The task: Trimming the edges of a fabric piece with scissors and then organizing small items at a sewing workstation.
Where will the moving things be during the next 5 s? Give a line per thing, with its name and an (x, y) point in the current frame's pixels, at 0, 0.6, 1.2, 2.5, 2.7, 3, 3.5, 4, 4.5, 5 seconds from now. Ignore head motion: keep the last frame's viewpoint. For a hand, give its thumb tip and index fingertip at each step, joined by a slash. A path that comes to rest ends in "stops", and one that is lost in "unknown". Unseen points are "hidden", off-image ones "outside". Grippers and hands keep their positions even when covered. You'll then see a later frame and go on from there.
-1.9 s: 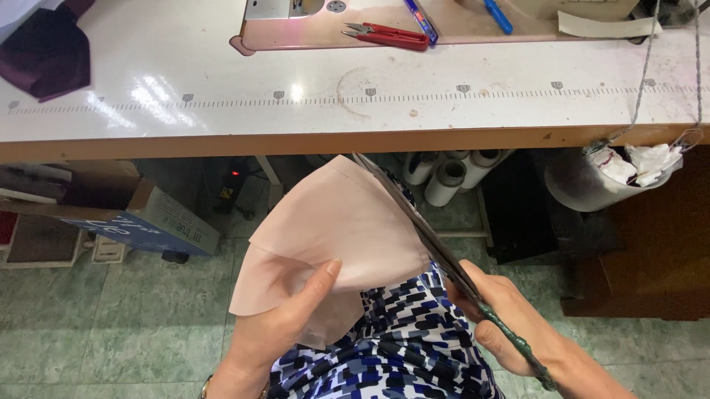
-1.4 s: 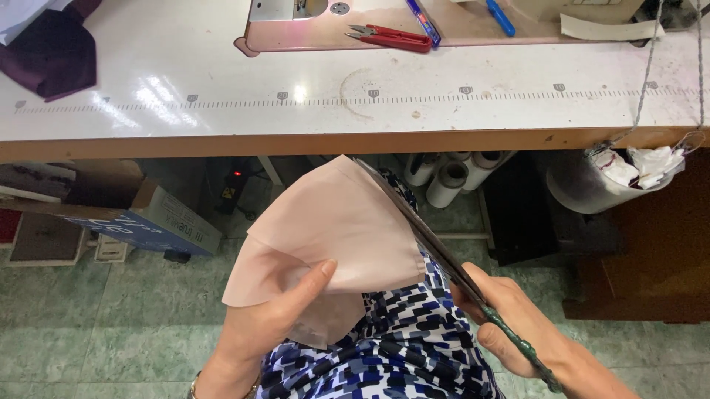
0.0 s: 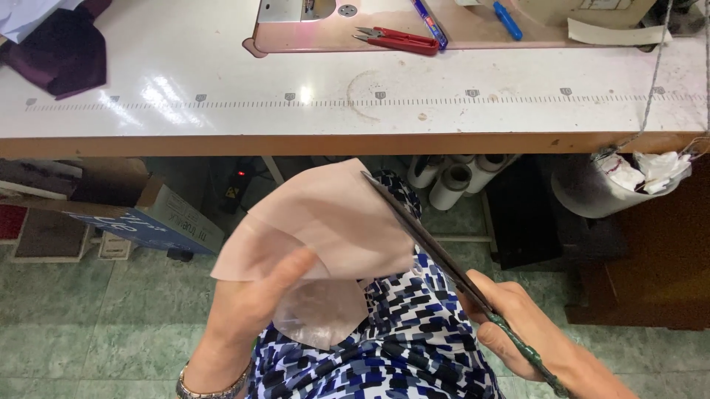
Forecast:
pale pink fabric piece: (316, 238) (306, 215) (335, 234) (350, 243) (348, 244) (347, 243) (348, 244) (340, 247) (344, 241) (343, 240)
left hand: (312, 250)/(309, 197) (305, 231)/(294, 213) (342, 250)/(327, 228) (359, 272)/(344, 237) (360, 273)/(346, 238) (357, 272)/(342, 238) (358, 272)/(346, 237) (311, 257)/(309, 224) (358, 258)/(349, 241) (363, 258)/(350, 232)
right hand: (471, 316)/(476, 320) (490, 327)/(470, 319) (501, 338)/(460, 314) (499, 333)/(459, 312) (499, 333)/(457, 313) (494, 333)/(453, 310) (488, 327)/(472, 321) (484, 330)/(467, 322) (496, 335)/(456, 313) (494, 336)/(460, 312)

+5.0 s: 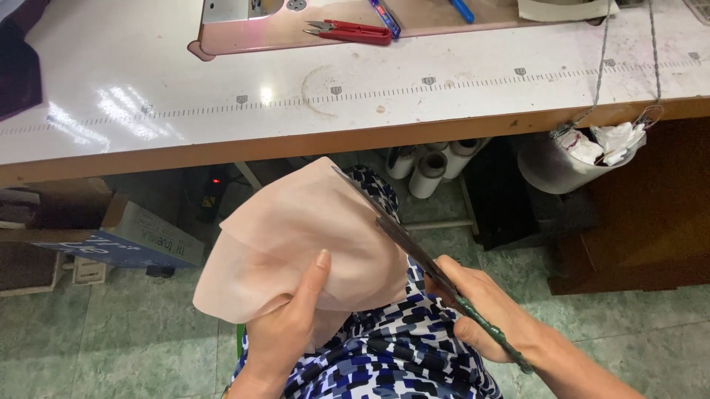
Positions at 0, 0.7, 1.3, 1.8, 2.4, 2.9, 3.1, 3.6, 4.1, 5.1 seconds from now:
pale pink fabric piece: (305, 242) (292, 222) (305, 230) (322, 227) (319, 227) (322, 231) (322, 231) (322, 233) stops
left hand: (327, 258)/(313, 232) (322, 220)/(287, 189) (329, 244)/(286, 208) (287, 200)/(291, 168) (284, 231)/(266, 200) (283, 233)/(262, 203) (287, 233)/(270, 204) (285, 236)/(265, 205) (284, 235)/(264, 203) (286, 242)/(265, 207)

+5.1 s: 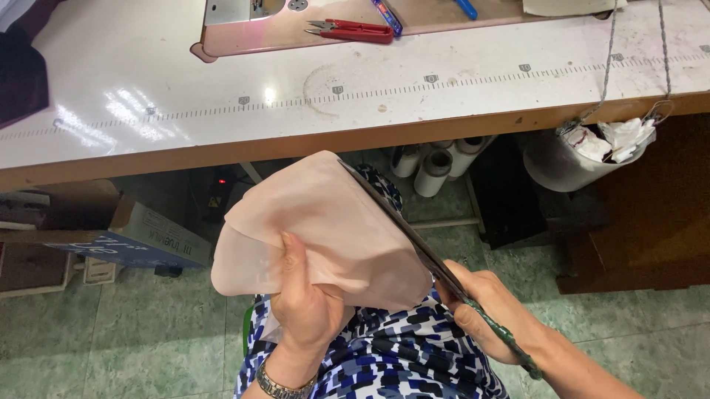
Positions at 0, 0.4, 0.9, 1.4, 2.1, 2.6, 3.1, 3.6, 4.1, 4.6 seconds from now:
pale pink fabric piece: (324, 235) (330, 244) (332, 247) (315, 241) (335, 246) (345, 245) (344, 251) stops
left hand: (288, 240)/(268, 206) (301, 251)/(291, 217) (294, 264)/(294, 217) (232, 281)/(271, 215) (322, 189)/(312, 194) (337, 176)/(324, 181) (324, 165)/(343, 175) (324, 162)/(338, 175) stops
right hand: (458, 311)/(446, 307) (466, 316)/(430, 307) (458, 311)/(428, 300) (462, 313)/(433, 299) (457, 313)/(432, 303) (462, 312)/(433, 300) (462, 320)/(433, 302) (463, 319)/(431, 302) (458, 310)/(433, 302) (459, 308)/(439, 308)

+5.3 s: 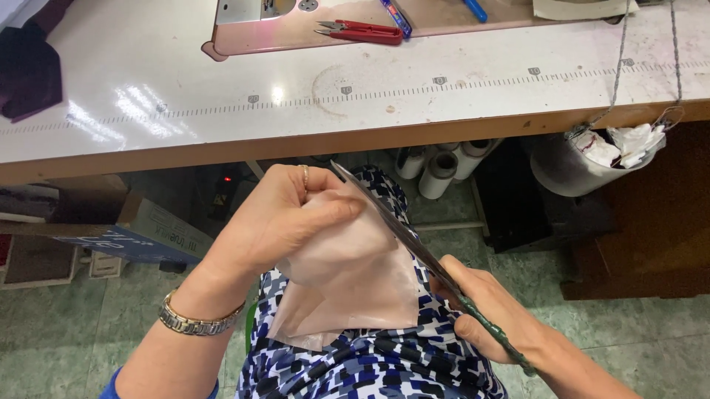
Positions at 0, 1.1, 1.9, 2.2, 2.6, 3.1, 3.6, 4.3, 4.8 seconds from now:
large green-handled scissors: (435, 269) (436, 268) (441, 268) (443, 268) (442, 269) (444, 269) (445, 271) (448, 272) (454, 272)
left hand: (359, 203)/(358, 214) (361, 205)/(329, 229) (364, 202)/(332, 230) (362, 202)/(326, 225) (363, 202)/(324, 224) (363, 202)/(324, 222) (358, 205)/(330, 224) (351, 208)/(320, 218) (347, 208)/(318, 214)
right hand: (462, 321)/(439, 300) (462, 318)/(441, 299) (467, 316)/(450, 301) (470, 316)/(449, 303) (470, 319)/(449, 303) (466, 315)/(449, 301) (468, 315)/(454, 306) (469, 317)/(460, 304) (471, 314)/(464, 304)

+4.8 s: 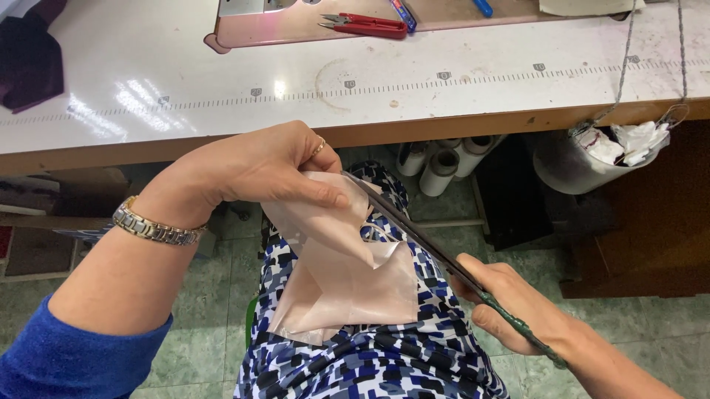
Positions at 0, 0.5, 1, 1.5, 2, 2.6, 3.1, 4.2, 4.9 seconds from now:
large green-handled scissors: (455, 268) (460, 274) (468, 275) (464, 276) (466, 272) (465, 266) (468, 270) (459, 266) (458, 272)
left hand: (348, 203)/(319, 209) (347, 210)/(312, 207) (316, 208)/(294, 209) (331, 192)/(334, 194) (324, 191)/(309, 215) (332, 177)/(314, 203) (347, 188)/(344, 194) (363, 203)/(355, 222) (358, 209)/(319, 226)

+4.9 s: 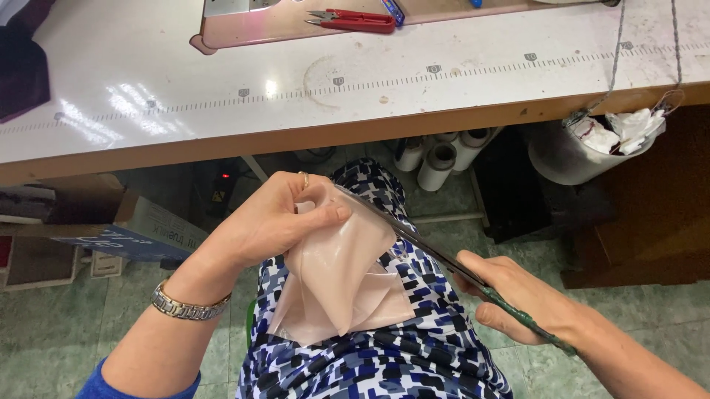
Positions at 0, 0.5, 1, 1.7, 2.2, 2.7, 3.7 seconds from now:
pale pink fabric piece: (339, 268) (337, 268) (338, 269) (337, 270) (335, 267) (314, 263) (243, 321)
large green-handled scissors: (455, 267) (453, 269) (448, 267) (446, 269) (444, 264) (530, 57) (423, 23)
left hand: (351, 207)/(313, 226) (351, 211)/(322, 229) (352, 212)/(336, 235) (344, 213)/(337, 236) (347, 214)/(334, 237) (296, 209)/(296, 233) (171, 297)/(184, 305)
right hand: (475, 312)/(471, 296) (469, 311)/(472, 298) (465, 317)/(466, 295) (452, 307)/(470, 296) (446, 293)/(468, 291) (509, 119)/(546, 94) (415, 83)/(421, 48)

